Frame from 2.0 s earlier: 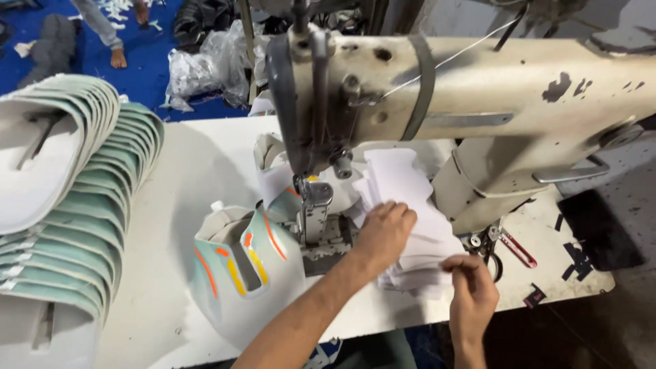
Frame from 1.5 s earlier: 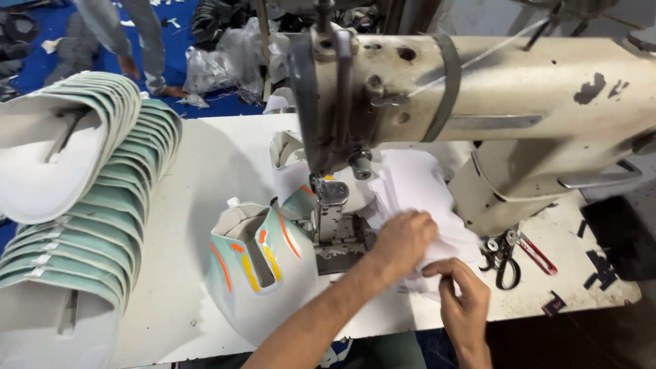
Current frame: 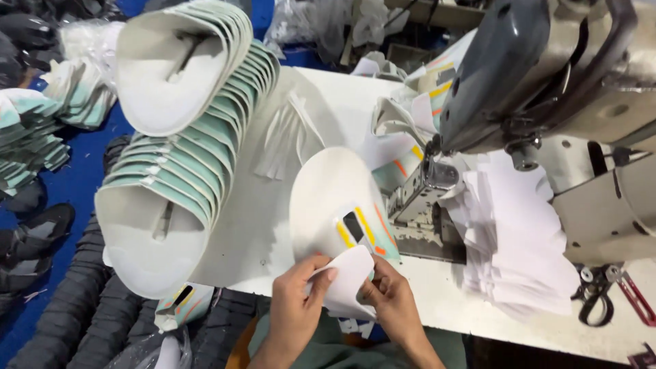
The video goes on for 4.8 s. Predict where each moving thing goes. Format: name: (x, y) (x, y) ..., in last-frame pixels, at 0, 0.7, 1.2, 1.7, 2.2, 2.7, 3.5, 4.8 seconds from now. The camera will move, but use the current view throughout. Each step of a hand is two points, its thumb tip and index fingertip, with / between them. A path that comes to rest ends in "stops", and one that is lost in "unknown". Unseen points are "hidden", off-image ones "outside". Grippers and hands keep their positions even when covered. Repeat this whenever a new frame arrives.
mint and white shoe upper with orange and yellow stripes: (340, 217) (353, 220) (392, 166) (413, 133) (398, 139) (405, 136) (391, 130) (405, 164)
white fabric lining piece: (346, 281) (356, 286) (400, 234) (393, 212) (390, 216) (384, 215) (389, 213) (410, 198)
left hand: (335, 272)/(331, 266) (349, 281)/(345, 265) (395, 218)/(398, 193) (404, 180)/(409, 162) (393, 189)/(398, 184) (397, 175)/(401, 173) (398, 173)/(396, 169) (424, 272)/(446, 222)
right hand: (358, 280)/(358, 255) (372, 266)/(359, 260) (421, 211)/(433, 191) (462, 190)/(469, 167) unknown

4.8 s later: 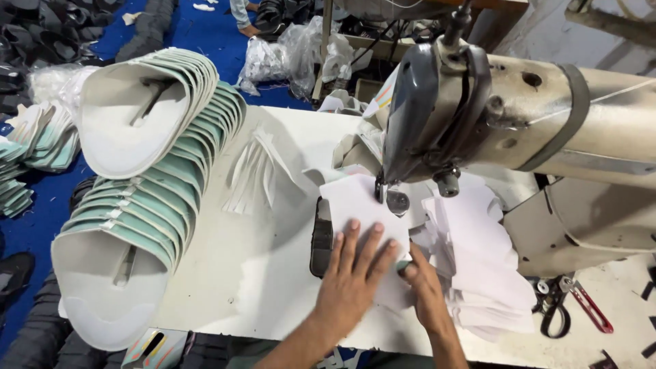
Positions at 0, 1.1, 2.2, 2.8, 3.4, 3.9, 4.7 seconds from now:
mint and white shoe upper with orange and yellow stripes: (361, 195) (354, 210) (315, 209) (310, 222) (335, 242) (335, 227) (335, 219)
white fabric lining piece: (366, 225) (363, 220) (358, 221) (359, 218) (366, 218) (368, 206) (366, 201)
left hand: (383, 295)/(395, 245) (364, 245)/(376, 232) (357, 238)/(373, 227) (354, 235)/(377, 209) (395, 258)/(400, 237) (388, 259)/(385, 226) (375, 240)/(381, 228)
right hand: (402, 269)/(399, 250) (368, 242)/(361, 244) (351, 247)/(356, 225) (352, 241)/(354, 224) (400, 250)/(409, 228) (383, 235)/(402, 222) (359, 251)/(357, 242)

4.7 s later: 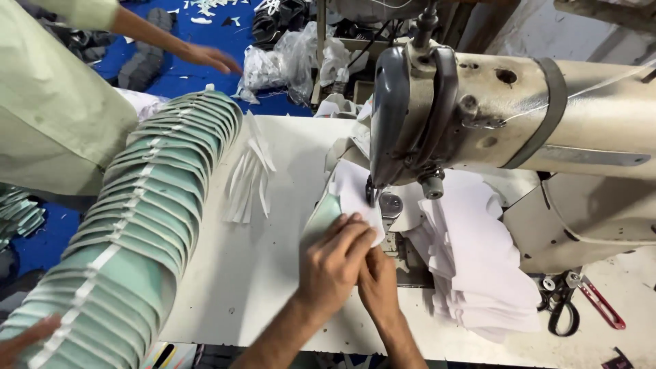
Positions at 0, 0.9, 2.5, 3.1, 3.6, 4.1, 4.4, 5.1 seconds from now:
mint and white shoe upper with orange and yellow stripes: (326, 220) (330, 201) (352, 214) (311, 252) (305, 271) (305, 267) (309, 263) (318, 195)
white fabric lining piece: (357, 200) (355, 174) (343, 167) (306, 206) (290, 235) (289, 228) (291, 226) (299, 146)
red thread snips: (601, 303) (601, 303) (601, 303) (601, 303) (601, 303) (520, 293) (475, 286) (374, 273)
left hand: (364, 239)/(369, 227) (361, 214)/(367, 207) (359, 223)/(347, 192) (307, 261)/(296, 238) (300, 291)/(283, 269) (298, 283)/(285, 259) (299, 281)/(287, 258) (308, 204)/(312, 195)
right hand: (355, 251)/(352, 242) (359, 221)/(349, 216) unknown

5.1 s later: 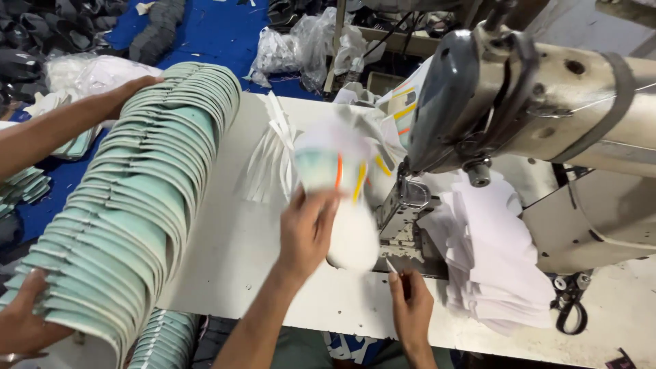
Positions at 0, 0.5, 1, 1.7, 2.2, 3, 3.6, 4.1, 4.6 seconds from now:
mint and white shoe upper with orange and yellow stripes: (338, 190) (325, 61) hidden hidden hidden hidden hidden hidden hidden
red thread snips: (398, 275) (390, 282) (385, 278) (381, 279) (383, 286) (392, 283) stops
mint green shoe upper: (77, 323) (77, 323) (77, 323) (85, 323) outside (410, 343) (388, 350) (395, 351) (400, 361)
white tape strip: hidden hidden hidden hidden hidden hidden (304, 294) (358, 368) (378, 364)
bunch of white tape strips: (271, 156) (274, 160) (275, 173) (267, 199) (267, 199) (276, 179) (260, 193) stops
left hand: (334, 199)/(339, 190) (343, 166)/(328, 140) (298, 198)/(286, 177) (92, 275)/(98, 258) (100, 335)/(103, 320) (295, 215)/(279, 213) (295, 297)/(301, 279) (367, 336)/(363, 331) (381, 339)/(379, 335)
right hand: (392, 274)/(395, 279) (388, 282)/(390, 268) (392, 281)/(392, 271) (390, 283)/(389, 274) (381, 289)/(386, 276) (438, 323)/(432, 306) (415, 327)/(414, 320) (393, 318)/(391, 305) (399, 335)/(396, 330)

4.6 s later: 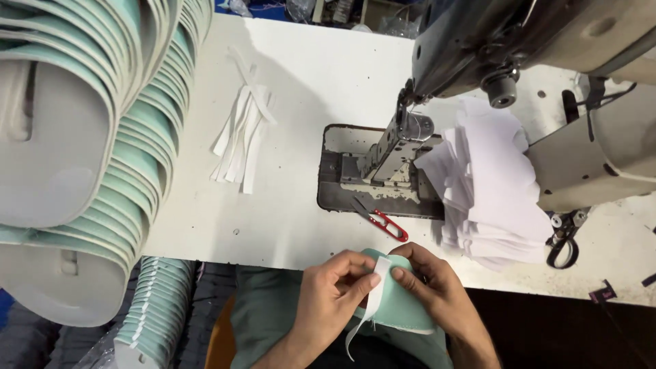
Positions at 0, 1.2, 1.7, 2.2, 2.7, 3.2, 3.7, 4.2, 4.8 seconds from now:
mint green shoe upper: (395, 295) (389, 297) (400, 205) (399, 195) (396, 195) (390, 199) (265, 201) (260, 207) (260, 207)
white tape strip: (372, 299) (380, 299) (390, 197) (387, 184) (385, 183) (383, 191) (263, 168) (256, 176) (256, 176)
left hand: (376, 275)/(373, 272) (388, 270)/(375, 267) (399, 149)/(395, 156) (400, 133)/(402, 135) (396, 131)/(389, 138) (394, 142)/(387, 148) (276, 119)/(271, 116) (406, 133)/(406, 107) (401, 129)/(404, 108)
right hand: (393, 271)/(389, 267) (394, 268)/(396, 262) (423, 146)/(435, 124) (415, 131)/(418, 126) (415, 126)/(421, 116) (414, 132)/(419, 128) (419, 124)/(424, 120) (426, 185)/(420, 182) (420, 173)/(419, 176)

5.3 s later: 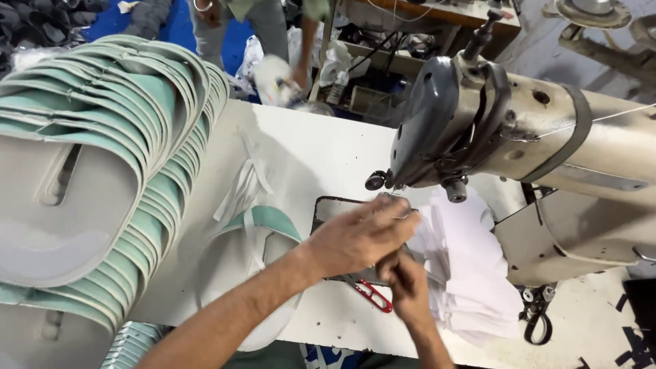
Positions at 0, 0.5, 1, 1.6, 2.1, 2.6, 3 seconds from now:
red thread snips: (372, 295) (369, 283) (411, 317) (370, 312) (370, 283) stops
left hand: (388, 231)/(400, 218) (340, 296)/(345, 295) (338, 262)/(337, 258) (354, 283)/(350, 279) (374, 201)/(372, 196) (381, 190)/(379, 183) (382, 188)/(379, 181)
right hand: (383, 273)/(387, 277) (385, 298)/(381, 298) (414, 308)/(410, 304) (379, 294)/(371, 316) (365, 290)/(372, 269) (374, 287)/(373, 272) (373, 285)/(371, 273)

